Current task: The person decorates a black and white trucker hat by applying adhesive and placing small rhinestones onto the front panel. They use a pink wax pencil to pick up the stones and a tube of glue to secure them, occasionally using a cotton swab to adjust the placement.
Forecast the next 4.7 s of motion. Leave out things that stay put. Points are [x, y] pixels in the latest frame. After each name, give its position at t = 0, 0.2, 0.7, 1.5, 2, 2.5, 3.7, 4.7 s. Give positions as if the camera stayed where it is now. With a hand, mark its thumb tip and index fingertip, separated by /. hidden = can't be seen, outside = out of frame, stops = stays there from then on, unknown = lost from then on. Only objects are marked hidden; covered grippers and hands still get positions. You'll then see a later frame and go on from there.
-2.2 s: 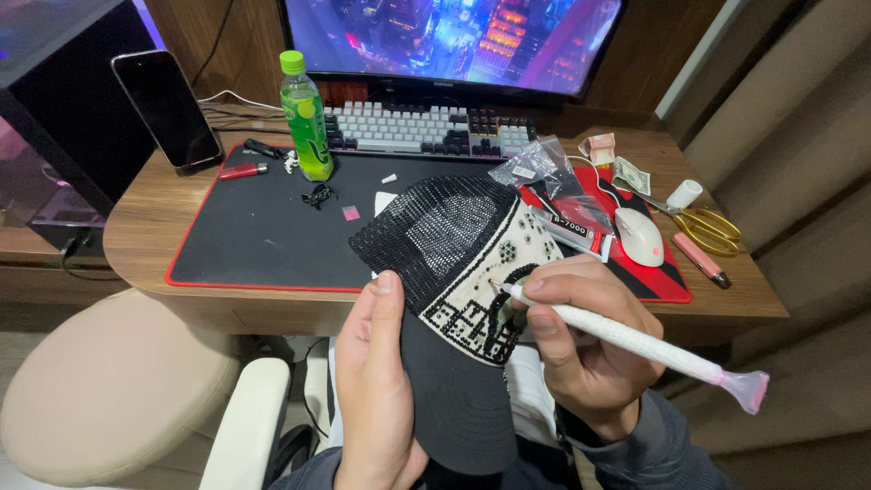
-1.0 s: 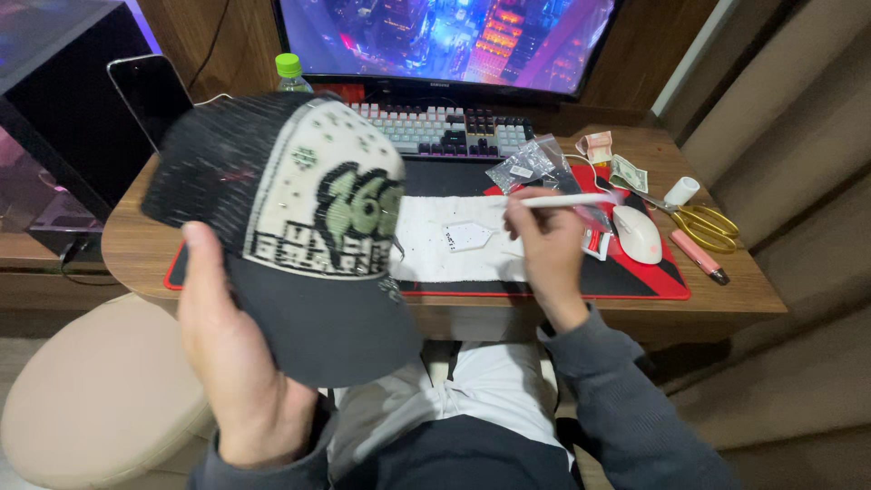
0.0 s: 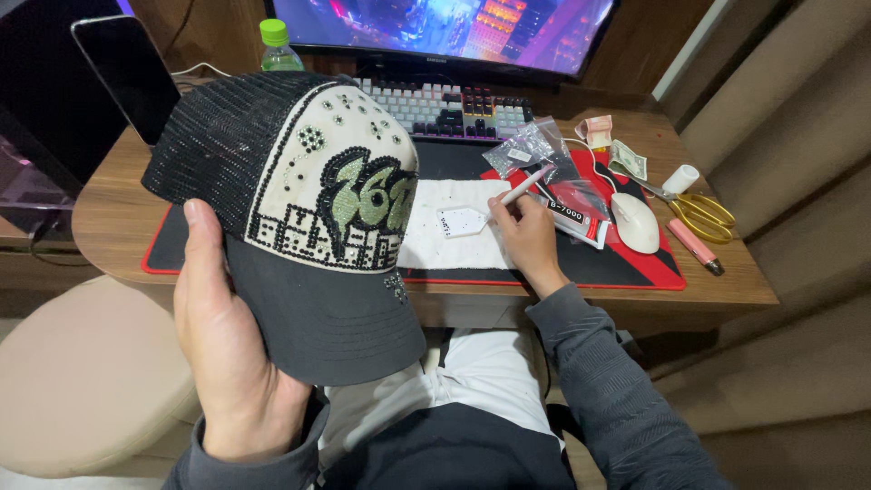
black and white trucker hat: [299, 218] [302, 218] [312, 221] [318, 225] [323, 224] [364, 237] [426, 276] [427, 276]
white rhinestone picker pen with pink ends: [520, 189] [518, 187] [514, 189] [518, 193] [519, 196] [579, 168] [591, 284] [589, 284]
left hand: [192, 215]/[231, 176] [193, 215]/[235, 178] [204, 215]/[243, 176] [214, 213]/[245, 173] [218, 211]/[253, 171] [270, 217]/[312, 194] [356, 249]/[394, 243] [355, 247]/[394, 242]
right hand: [493, 201]/[492, 204] [493, 200]/[493, 204] [491, 202]/[491, 206] [495, 207]/[492, 211] [498, 209]/[493, 210] [537, 171]/[530, 170] [510, 258]/[504, 246] [509, 259]/[502, 246]

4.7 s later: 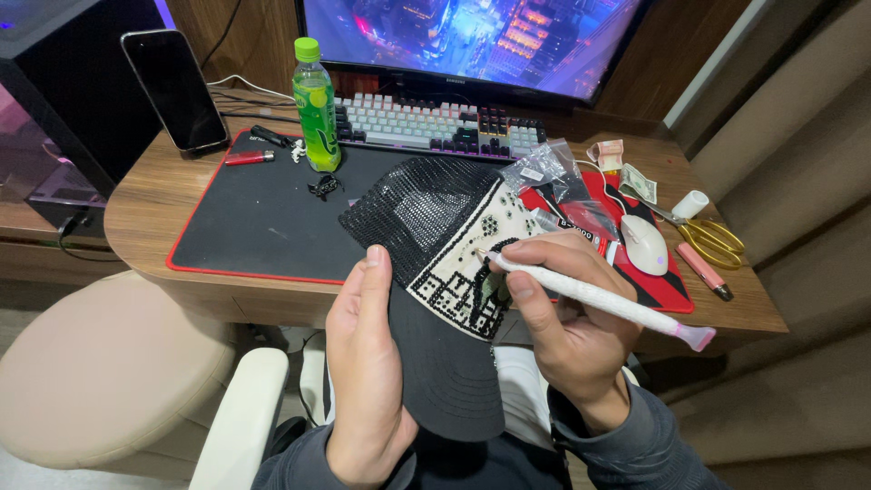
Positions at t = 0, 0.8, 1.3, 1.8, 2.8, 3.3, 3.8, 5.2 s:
black and white trucker hat: [440, 283] [345, 232] stops
white rhinestone picker pen with pink ends: [595, 297] [545, 210] [533, 207] [530, 216] [503, 197] [497, 197] [500, 192] [510, 208]
left hand: [374, 252]/[410, 250] [250, 220]/[287, 191] [262, 219]/[287, 184] [266, 216]/[299, 187] [258, 215]/[286, 183] [256, 214]/[280, 181] [260, 212]/[292, 181] [261, 212]/[289, 180]
right hand: [519, 269]/[513, 257] [515, 215]/[511, 215] [507, 216]/[504, 220] [508, 213]/[503, 208] [496, 201]/[494, 174] [488, 201]/[487, 175] [494, 200]/[508, 167] [488, 216]/[488, 220]

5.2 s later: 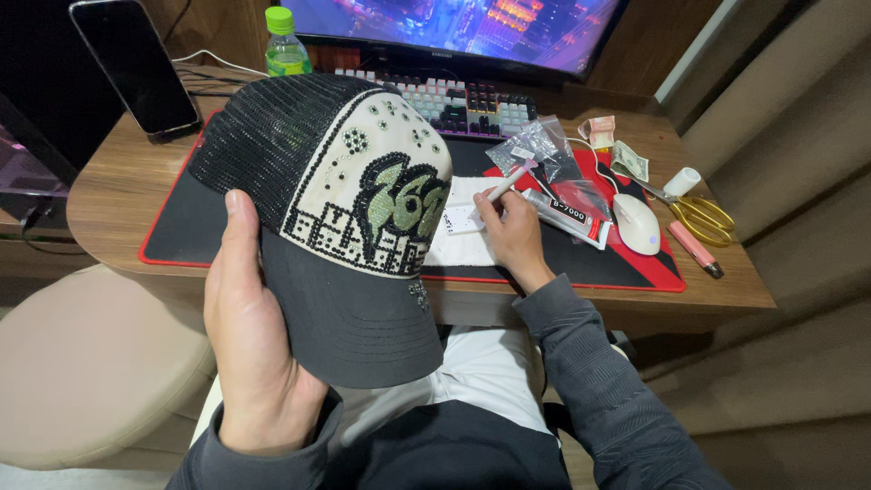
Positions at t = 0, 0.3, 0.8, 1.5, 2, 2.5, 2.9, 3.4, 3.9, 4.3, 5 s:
black and white trucker hat: [336, 220] [339, 225] [378, 235] [440, 278] [439, 277] [440, 277] [439, 277] [439, 278] [399, 248] [293, 205] [309, 210]
white rhinestone picker pen with pink ends: [502, 188] [505, 186] [579, 155] [644, 299] [642, 307] [637, 304] [633, 303] [627, 302] [654, 172] [521, 185] [522, 185]
left hand: [233, 201]/[265, 165] [238, 203]/[272, 167] [291, 209]/[330, 191] [369, 248]/[408, 255] [369, 252]/[410, 244] [370, 250]/[411, 248] [368, 250]/[409, 246] [369, 249]/[408, 246] [308, 216]/[349, 200] [186, 198]/[228, 161] [209, 197]/[247, 163]
right hand: [479, 197]/[480, 202] [480, 196]/[480, 201] [545, 154]/[540, 155] [541, 269]/[544, 257] [537, 275]/[539, 263] [535, 275]/[536, 261] [531, 273]/[533, 261] [530, 273]/[532, 258] [590, 164]/[587, 161] [492, 194]/[490, 196] [492, 193]/[491, 195]

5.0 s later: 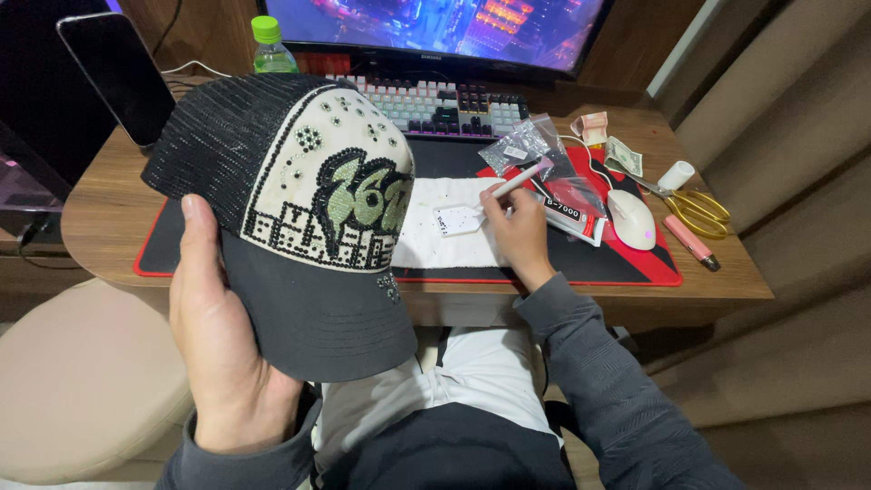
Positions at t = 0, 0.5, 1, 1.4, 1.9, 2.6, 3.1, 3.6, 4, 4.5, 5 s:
black and white trucker hat: [295, 218] [298, 217] [310, 219] [317, 223] [313, 222] [316, 222] [338, 228] [406, 259] [418, 266] stops
white rhinestone picker pen with pink ends: [514, 184] [514, 180] [511, 182] [516, 183] [509, 183] [485, 188] [531, 163] [615, 189] [613, 254] [597, 296] [594, 294]
left hand: [191, 209]/[231, 173] [198, 208]/[236, 171] [207, 207]/[244, 172] [215, 207]/[248, 172] [212, 207]/[245, 171] [212, 205]/[245, 172] [239, 207]/[271, 179] [336, 228]/[369, 234] [353, 239]/[379, 263] [354, 245]/[388, 261] [353, 246]/[390, 257]
right hand: [484, 194]/[484, 195] [488, 192]/[490, 198] [487, 194]/[490, 202] [489, 193]/[488, 194] [479, 194]/[480, 196] [459, 209]/[459, 210] [489, 180]/[488, 179] [549, 201]/[541, 205] [523, 246]/[524, 238] [505, 271]/[508, 256] [502, 269]/[503, 254]

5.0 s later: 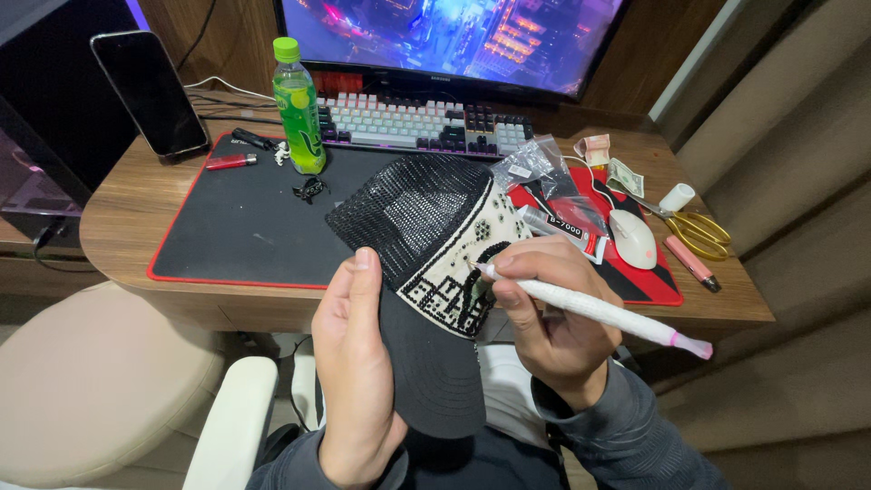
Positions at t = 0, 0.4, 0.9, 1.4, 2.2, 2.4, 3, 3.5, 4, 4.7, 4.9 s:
black and white trucker hat: [425, 279] [425, 279] [428, 277] [426, 280] [427, 280] [426, 280] [285, 215] [304, 223] [318, 227] [361, 239] [396, 255]
white rhinestone picker pen with pink ends: [592, 308] [589, 305] [635, 237] [582, 290] [583, 293] [582, 293] [521, 192] [491, 193] [487, 195] [546, 168] [593, 232]
left hand: [362, 256]/[396, 268] [362, 257]/[396, 268] [360, 245]/[390, 254] [363, 247]/[392, 266] [364, 250]/[397, 261] [364, 251]/[396, 262] [189, 211]/[227, 176] [213, 210]/[242, 180] [227, 209]/[258, 179] [284, 219]/[318, 227] [323, 233]/[354, 253]
right hand: [504, 281]/[506, 268] [503, 280]/[504, 266] [565, 236]/[553, 230] [499, 273]/[499, 260] [500, 276]/[500, 261] [501, 276]/[501, 263] [486, 204]/[482, 203] [467, 207]/[466, 210] [463, 210]/[464, 214] [509, 176]/[501, 179] [518, 231]/[510, 224]

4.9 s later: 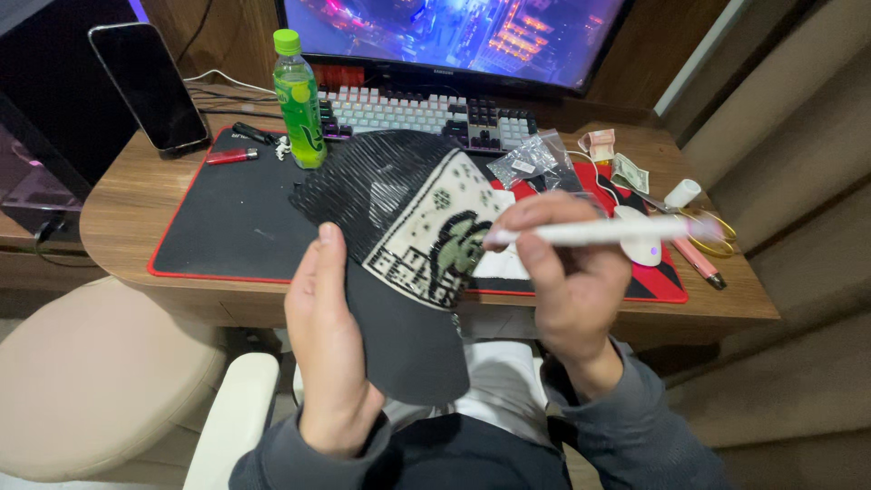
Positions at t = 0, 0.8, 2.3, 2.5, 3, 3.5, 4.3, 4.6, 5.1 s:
black and white trucker hat: [399, 255] [417, 270] [420, 272] [389, 253] [272, 212] [290, 217] [355, 237] [404, 257] [421, 274]
white rhinestone picker pen with pink ends: [602, 233] [605, 306] [640, 189] [611, 162] [492, 195] [486, 200] [538, 168] [582, 173] [597, 248]
left hand: [325, 232]/[357, 252] [345, 261]/[371, 292] [347, 234]/[387, 220] [310, 220]/[347, 211] [176, 204]/[218, 176] [196, 204]/[231, 178] [279, 211]/[310, 199] [338, 223]/[373, 219] [362, 236]/[386, 258]
right hand: [525, 232]/[516, 224] [509, 283]/[505, 265] [590, 179]/[574, 180] [565, 157]/[562, 155] [465, 209]/[465, 212] [461, 215]/[462, 216] [514, 171]/[507, 175] [547, 180]/[532, 187] [514, 244]/[511, 236]

